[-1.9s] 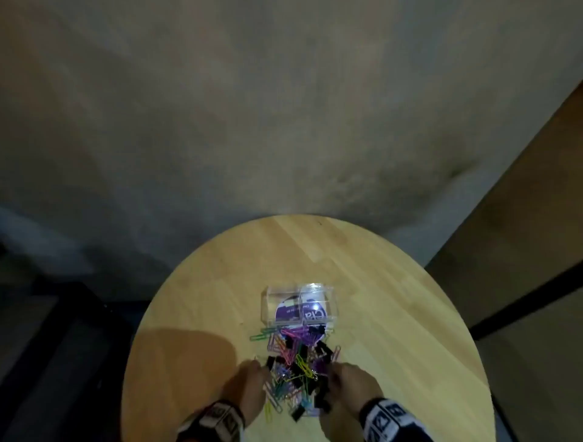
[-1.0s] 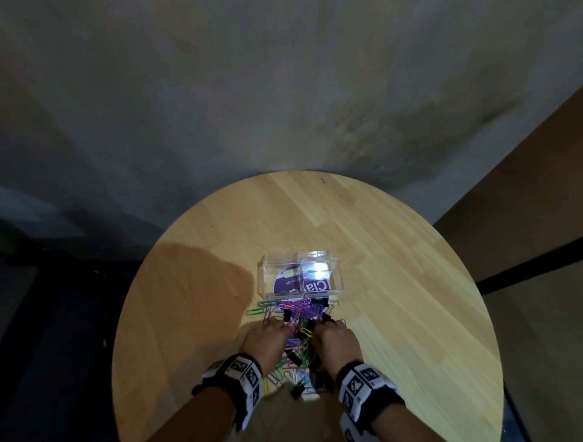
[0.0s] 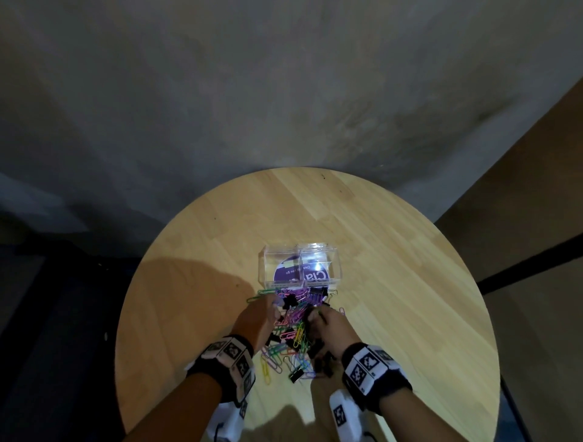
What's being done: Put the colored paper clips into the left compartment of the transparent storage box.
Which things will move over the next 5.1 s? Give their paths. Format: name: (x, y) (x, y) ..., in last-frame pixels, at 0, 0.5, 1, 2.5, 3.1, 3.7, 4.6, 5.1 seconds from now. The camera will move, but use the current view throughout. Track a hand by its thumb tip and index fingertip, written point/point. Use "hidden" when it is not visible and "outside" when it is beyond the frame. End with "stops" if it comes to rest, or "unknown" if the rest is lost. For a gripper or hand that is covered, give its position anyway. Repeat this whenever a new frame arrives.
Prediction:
left hand: (274, 301)/(280, 298) (287, 337)/(284, 314) (272, 324)/(277, 317) (265, 265)/(272, 266) (248, 316)/(262, 286) (280, 312)/(277, 290) (273, 308)/(279, 303) (265, 318)/(268, 301)
right hand: (315, 315)/(309, 323) (298, 318)/(294, 305) (309, 311)/(303, 303) (306, 259)/(309, 268) (308, 311)/(295, 290) (306, 303)/(298, 289) (310, 301)/(307, 295) (306, 333)/(305, 327)

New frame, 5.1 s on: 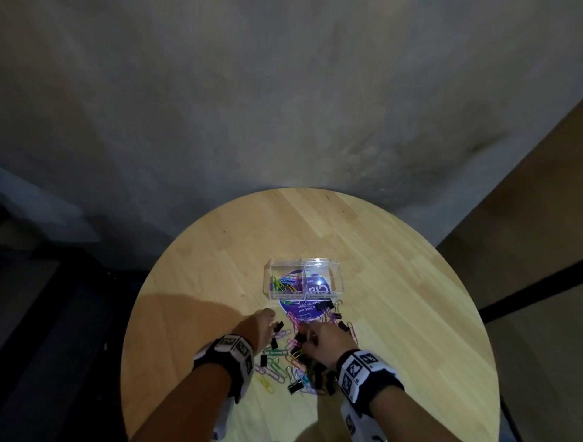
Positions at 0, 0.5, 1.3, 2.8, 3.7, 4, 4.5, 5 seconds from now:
bunch of green and pink paper clips: (276, 366) (276, 366) (276, 366) (282, 370) hidden hidden hidden (286, 283)
left hand: (269, 327)/(272, 311) (253, 336)/(261, 325) (273, 333)/(268, 324) (272, 371)/(278, 355) (261, 338)/(263, 334) (272, 280)/(268, 290) (280, 267)/(282, 274) (246, 349)/(251, 325)
right hand: (307, 342)/(307, 338) (297, 343)/(291, 329) (282, 353)/(287, 339) (292, 366)/(294, 353) (318, 340)/(320, 342) (319, 285)/(319, 291) (305, 269)/(308, 271) (310, 326)/(305, 329)

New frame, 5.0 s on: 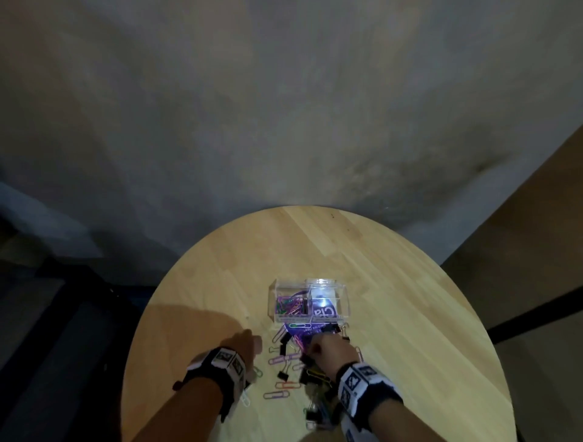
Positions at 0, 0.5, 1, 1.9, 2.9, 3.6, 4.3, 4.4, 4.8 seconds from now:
black binder clip: hidden (262, 366) (263, 371) (266, 387) (266, 387) hidden hidden hidden hidden
left hand: (251, 376)/(255, 350) (247, 360)/(255, 344) (259, 362)/(259, 353) (235, 371)/(244, 372) (292, 402)/(294, 403) (303, 400)/(301, 392) (321, 387)/(306, 405) (326, 392)/(307, 403) (328, 422)/(319, 393)
right hand: (316, 352)/(311, 355) (286, 369)/(283, 352) (278, 436)/(282, 416) (298, 388)/(293, 374) (321, 415)/(322, 408) (366, 386)/(357, 384) (375, 381)/(375, 401) (365, 385)/(361, 403) (338, 391)/(358, 371)

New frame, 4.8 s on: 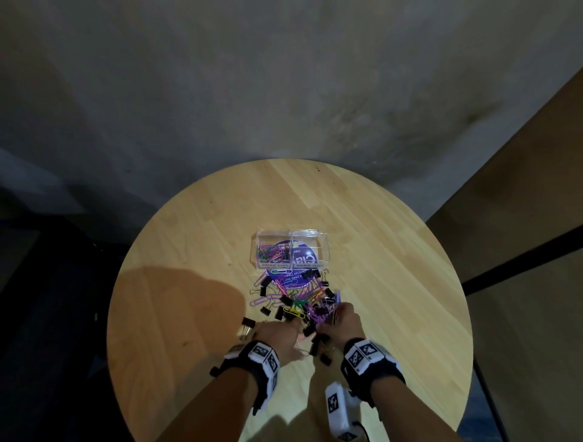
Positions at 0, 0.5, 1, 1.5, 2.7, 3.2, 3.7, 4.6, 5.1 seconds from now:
bunch of white and purple paper clips: hidden (321, 313) (328, 307) (280, 235) (273, 250) stops
bunch of pink and purple paper clips: hidden hidden hidden hidden hidden hidden hidden (279, 295) (294, 297)
left hand: (304, 352)/(297, 329) (286, 327)/(282, 322) (277, 300)/(279, 312) (257, 235)/(265, 228) (265, 273)/(255, 267) (273, 295)/(290, 272) (280, 293)/(284, 283) (269, 281)/(271, 289) (297, 299)/(293, 277)
right hand: (315, 327)/(335, 310) (324, 315)/(324, 322) (334, 309)/(336, 320) (290, 233)/(287, 243) (322, 287)/(331, 283) (304, 294)/(294, 278) (301, 292)/(299, 290) (314, 286)/(307, 284) (328, 283)/(319, 283)

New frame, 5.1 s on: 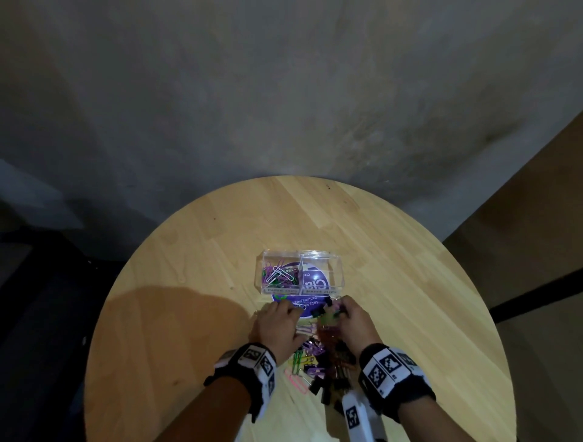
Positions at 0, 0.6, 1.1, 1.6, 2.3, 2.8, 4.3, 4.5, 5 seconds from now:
bunch of pink and purple paper clips: (303, 329) hidden hidden (284, 331) (282, 297) (280, 275) stops
left hand: (307, 331)/(302, 304) (309, 329)/(307, 301) (295, 323)/(300, 319) (280, 327)/(286, 327) (270, 260)/(281, 261) (258, 298)/(265, 294) (272, 334)/(271, 336) (265, 330)/(269, 323) (296, 330)/(284, 306)
right hand: (343, 314)/(333, 314) (338, 323)/(337, 329) (335, 336)/(325, 321) (337, 327)/(330, 318) (279, 253)/(271, 257) (328, 294)/(329, 301) (315, 320)/(316, 313) (318, 319)/(315, 316) (308, 335)/(318, 349)

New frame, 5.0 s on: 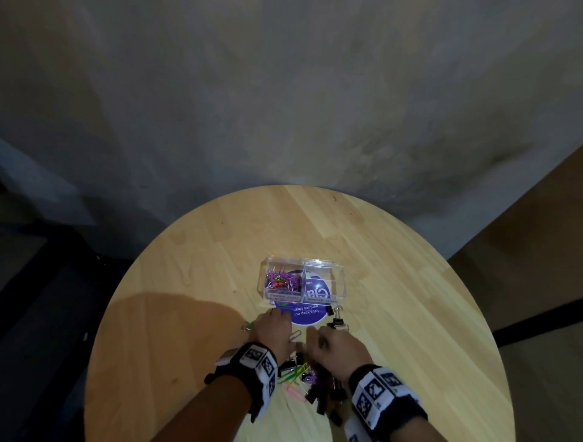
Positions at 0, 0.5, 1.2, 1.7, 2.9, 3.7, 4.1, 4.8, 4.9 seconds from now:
bunch of purple and blue paper clips: hidden hidden (340, 324) hidden hidden (341, 352) (338, 351) hidden hidden
left hand: (296, 337)/(286, 312) (283, 329)/(283, 328) (288, 310)/(287, 319) (272, 343)/(282, 319) (290, 353)/(285, 339) (283, 339)/(283, 332) (287, 347)/(288, 336) (298, 349)/(286, 344) (298, 349)/(286, 344)
right hand: (308, 342)/(317, 357) (314, 381)/(313, 362) (339, 325)/(332, 320) (312, 321)/(317, 337) (308, 318)/(305, 311) (332, 340)/(330, 335) (342, 346)/(336, 352) (335, 362)/(336, 363) (331, 362)/(333, 361)

